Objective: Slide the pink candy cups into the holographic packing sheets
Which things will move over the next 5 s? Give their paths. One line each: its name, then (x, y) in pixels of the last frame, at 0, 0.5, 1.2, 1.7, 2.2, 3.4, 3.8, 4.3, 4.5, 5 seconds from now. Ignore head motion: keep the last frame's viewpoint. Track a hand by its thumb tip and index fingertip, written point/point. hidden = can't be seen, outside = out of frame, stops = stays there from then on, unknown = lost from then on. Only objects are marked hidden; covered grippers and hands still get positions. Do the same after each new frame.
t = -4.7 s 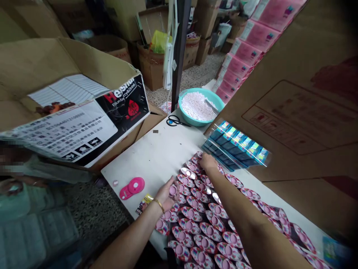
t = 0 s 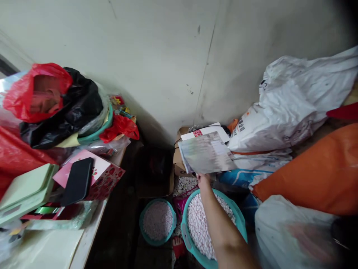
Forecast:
holographic sticker sheet: (206, 154) outside hidden hidden hidden hidden hidden hidden hidden hidden

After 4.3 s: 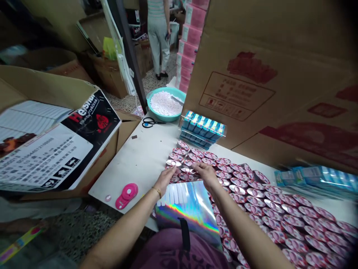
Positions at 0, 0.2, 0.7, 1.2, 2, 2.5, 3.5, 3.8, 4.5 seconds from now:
holographic sticker strip: (186, 170) (184, 161) (180, 143) (180, 144) (179, 144) (180, 144) stops
left hand: (176, 168)/(179, 171) (179, 160)/(178, 162) (177, 140)/(176, 142) (177, 139)/(177, 140) (176, 140)/(174, 141) (178, 141)/(176, 142) (179, 141)/(176, 143) (179, 141)/(176, 143) (177, 138)/(176, 139)
right hand: (193, 165)/(193, 168) (189, 160)/(188, 162) (187, 144)/(186, 145) (187, 143)/(185, 144) (185, 145)/(184, 146) (186, 145)/(185, 147) (189, 152)/(186, 146) (188, 147)/(187, 149) (188, 145)/(186, 147)

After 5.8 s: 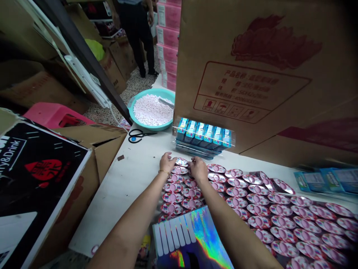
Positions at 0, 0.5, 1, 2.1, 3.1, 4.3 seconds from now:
holographic sticker sheet: (189, 238) (189, 238) (196, 256) (199, 256) (190, 244) (190, 244)
holographic sticker strip: hidden hidden hidden hidden (186, 192) (178, 167)
left hand: (175, 159)/(172, 156) (176, 180)/(174, 176) (187, 218)/(187, 216) (192, 224)/(191, 219) (176, 189)/(183, 194) (172, 167)/(170, 162)
right hand: (190, 162)/(191, 161) (195, 183)/(193, 180) (199, 223)/(192, 218) (197, 226)/(194, 215) (197, 191)/(198, 193) (186, 168)/(185, 171)

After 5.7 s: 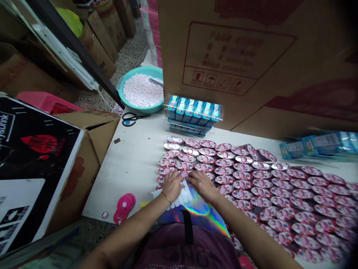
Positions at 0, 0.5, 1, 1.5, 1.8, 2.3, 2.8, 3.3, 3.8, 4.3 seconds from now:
holographic sticker strip: hidden (194, 182) (183, 165) (170, 154) stops
left hand: (185, 187)/(184, 183) (185, 180)/(185, 181) (179, 166)/(177, 162) (166, 155)/(163, 153) (165, 154)/(163, 152) (165, 154)/(163, 150) (165, 156)/(162, 152) (167, 154)/(167, 151) (187, 184)/(185, 183) (183, 174)/(187, 176)
right hand: (190, 184)/(185, 179) (200, 184)/(197, 186) (188, 162)/(188, 165) (177, 151)/(178, 154) (177, 150)/(177, 153) (177, 150)/(178, 152) (181, 150)/(180, 148) (190, 156)/(184, 151) (199, 187)/(191, 182) (202, 176)/(201, 179)

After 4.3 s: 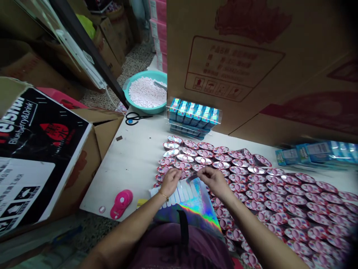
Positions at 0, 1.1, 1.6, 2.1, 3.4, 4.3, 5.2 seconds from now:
holographic sticker sheet: (185, 203) (177, 201) (177, 201) (184, 201) (184, 199) (184, 199) (188, 200)
holographic sticker strip: (192, 178) (167, 161) (167, 160) stops
left hand: (181, 172)/(184, 175) (162, 161)/(162, 156) (161, 159)/(159, 159) (187, 183)/(185, 180) (188, 140)/(187, 135) (186, 139)/(188, 136) (196, 177)/(195, 173)
right hand: (198, 174)/(198, 178) (174, 160)/(174, 161) (173, 159)/(175, 158) (196, 182)/(191, 175) (199, 145)/(197, 146) (200, 145)/(200, 145) (209, 175)/(207, 177)

